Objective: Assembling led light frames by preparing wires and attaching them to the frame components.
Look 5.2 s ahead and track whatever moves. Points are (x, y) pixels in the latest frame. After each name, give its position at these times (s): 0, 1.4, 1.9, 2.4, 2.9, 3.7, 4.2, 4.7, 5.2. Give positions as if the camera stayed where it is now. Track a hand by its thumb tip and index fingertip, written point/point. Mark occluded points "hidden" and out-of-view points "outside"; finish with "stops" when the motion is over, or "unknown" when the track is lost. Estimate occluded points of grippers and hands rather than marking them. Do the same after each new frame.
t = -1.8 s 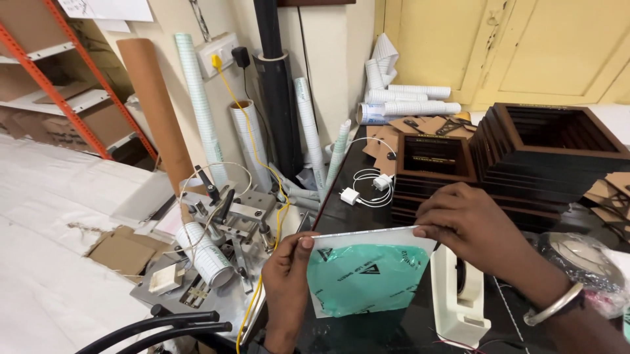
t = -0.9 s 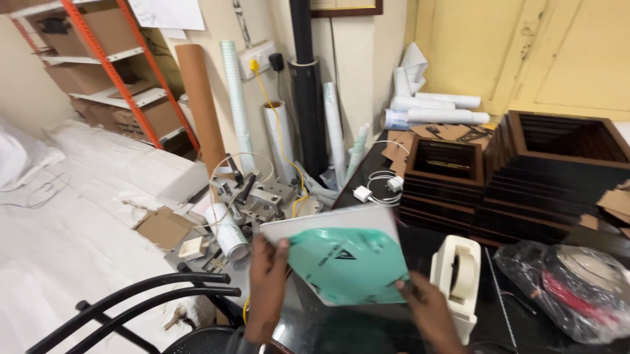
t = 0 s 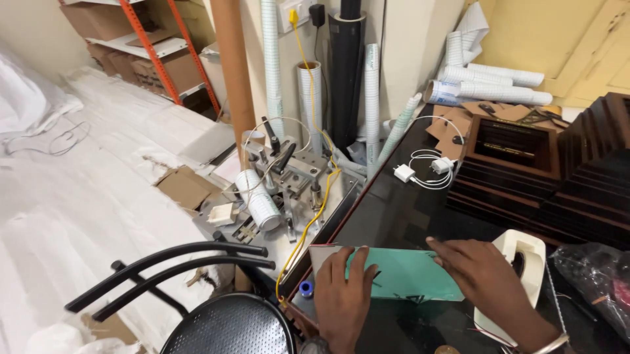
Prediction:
white panel with green protective film: (394, 273) (381, 265) (371, 260) (405, 270) (422, 251) (405, 242) (407, 247) (403, 247) (430, 215)
left hand: (372, 267)/(362, 248) (340, 264)/(345, 249) (416, 251)/(415, 227) (416, 249)/(417, 238) (362, 232)/(363, 225) (391, 216)/(366, 196) (375, 223)/(368, 219) (370, 238)/(353, 235) (422, 165)/(416, 142)
right hand: (440, 271)/(427, 243) (444, 274)/(433, 261) (450, 284)/(439, 265) (521, 282)/(515, 273) (544, 233)/(533, 225) (442, 230)/(462, 219) (451, 239)/(462, 240) (447, 229)/(486, 227) (494, 254)/(505, 241)

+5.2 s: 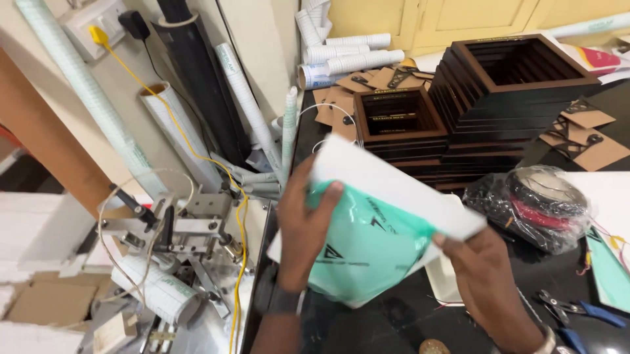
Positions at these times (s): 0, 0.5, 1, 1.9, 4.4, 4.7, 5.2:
white panel with green protective film: (366, 226) (315, 259) (330, 266) (313, 271) hidden (339, 260) (342, 237)
long thin LED strip: (500, 269) (500, 269) (495, 250) (364, 304) (393, 280) (420, 246) (413, 211)
left hand: (339, 183)/(321, 157) (387, 284)/(393, 267) (389, 294)/(407, 268) (376, 308)/(373, 285) unknown
right hand: (437, 237)/(439, 216) outside (534, 310)/(539, 313) outside (405, 295)/(411, 300) (421, 263)/(419, 270) (431, 245)/(432, 240)

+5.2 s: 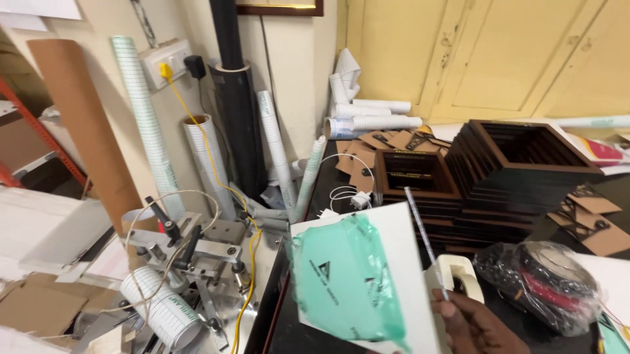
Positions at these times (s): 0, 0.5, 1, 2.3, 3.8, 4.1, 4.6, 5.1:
white panel with green protective film: (359, 277) (370, 308) (373, 308) (383, 330) (388, 323) (389, 318) (391, 320) (376, 328)
long thin LED strip: (433, 261) (365, 254) (385, 238) (362, 286) (356, 280) (363, 280) (359, 282) (339, 286)
right hand: (448, 296)/(448, 292) (396, 275)/(397, 259) (400, 267)/(401, 263) (441, 288)/(430, 270) (477, 269)/(468, 264) (477, 269)/(469, 269) (479, 269)/(472, 268) (476, 277)/(467, 273)

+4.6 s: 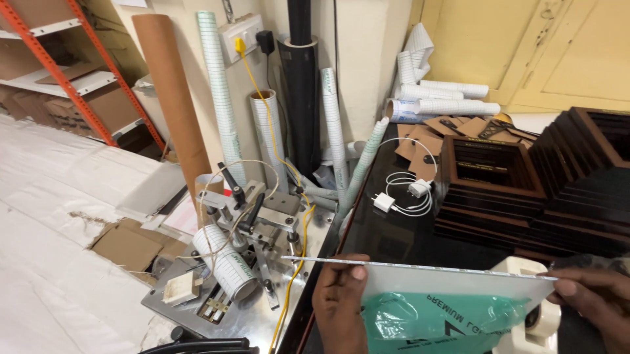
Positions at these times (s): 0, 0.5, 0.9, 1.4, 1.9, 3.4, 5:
white panel with green protective film: (448, 312) (431, 316) (431, 315) (450, 308) (452, 308) (448, 298) (404, 304)
long thin LED strip: (418, 267) (401, 267) (402, 266) (423, 263) (424, 263) (393, 258) (513, 348)
left hand: (363, 270)/(361, 260) (352, 265)/(353, 260) (353, 263)/(352, 260) (362, 261)/(364, 257) (359, 262)/(363, 255) (379, 267)/(378, 260) (507, 352)/(502, 336)
right hand: (560, 279)/(549, 276) (563, 285)/(550, 279) (563, 283)/(549, 277) (564, 279)/(550, 272) (566, 275)/(555, 273) (389, 270)/(390, 253) unknown

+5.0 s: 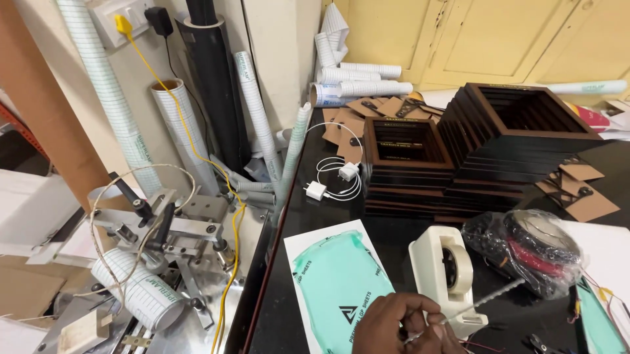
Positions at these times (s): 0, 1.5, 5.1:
long thin LED strip: (438, 323) (421, 347) hidden
blue-handled wire cutters: (538, 345) outside hidden
left hand: (433, 328)/(428, 313) (423, 346)/(421, 342) unknown

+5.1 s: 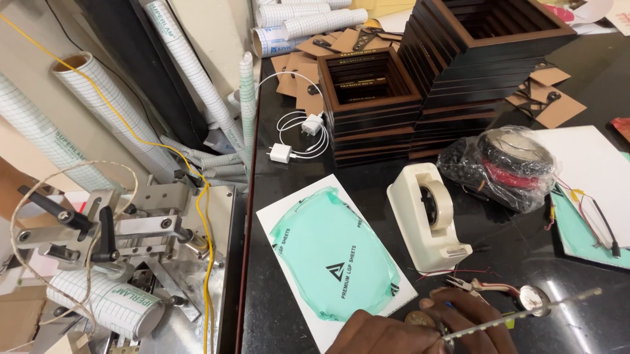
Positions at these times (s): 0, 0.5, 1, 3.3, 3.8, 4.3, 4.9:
long thin LED strip: hidden (411, 334) (411, 327) hidden hidden hidden (377, 328)
blue-handled wire cutters: hidden outside (447, 350) (579, 294) stops
short piece of LED strip: hidden hidden hidden (429, 284) (567, 260) (539, 258) (523, 254)
right hand: (432, 325)/(434, 306) outside/(433, 328) outside/(420, 338) (450, 307)/(455, 299) (575, 287)/(575, 290) (525, 292)/(524, 287) (396, 325)/(394, 316)

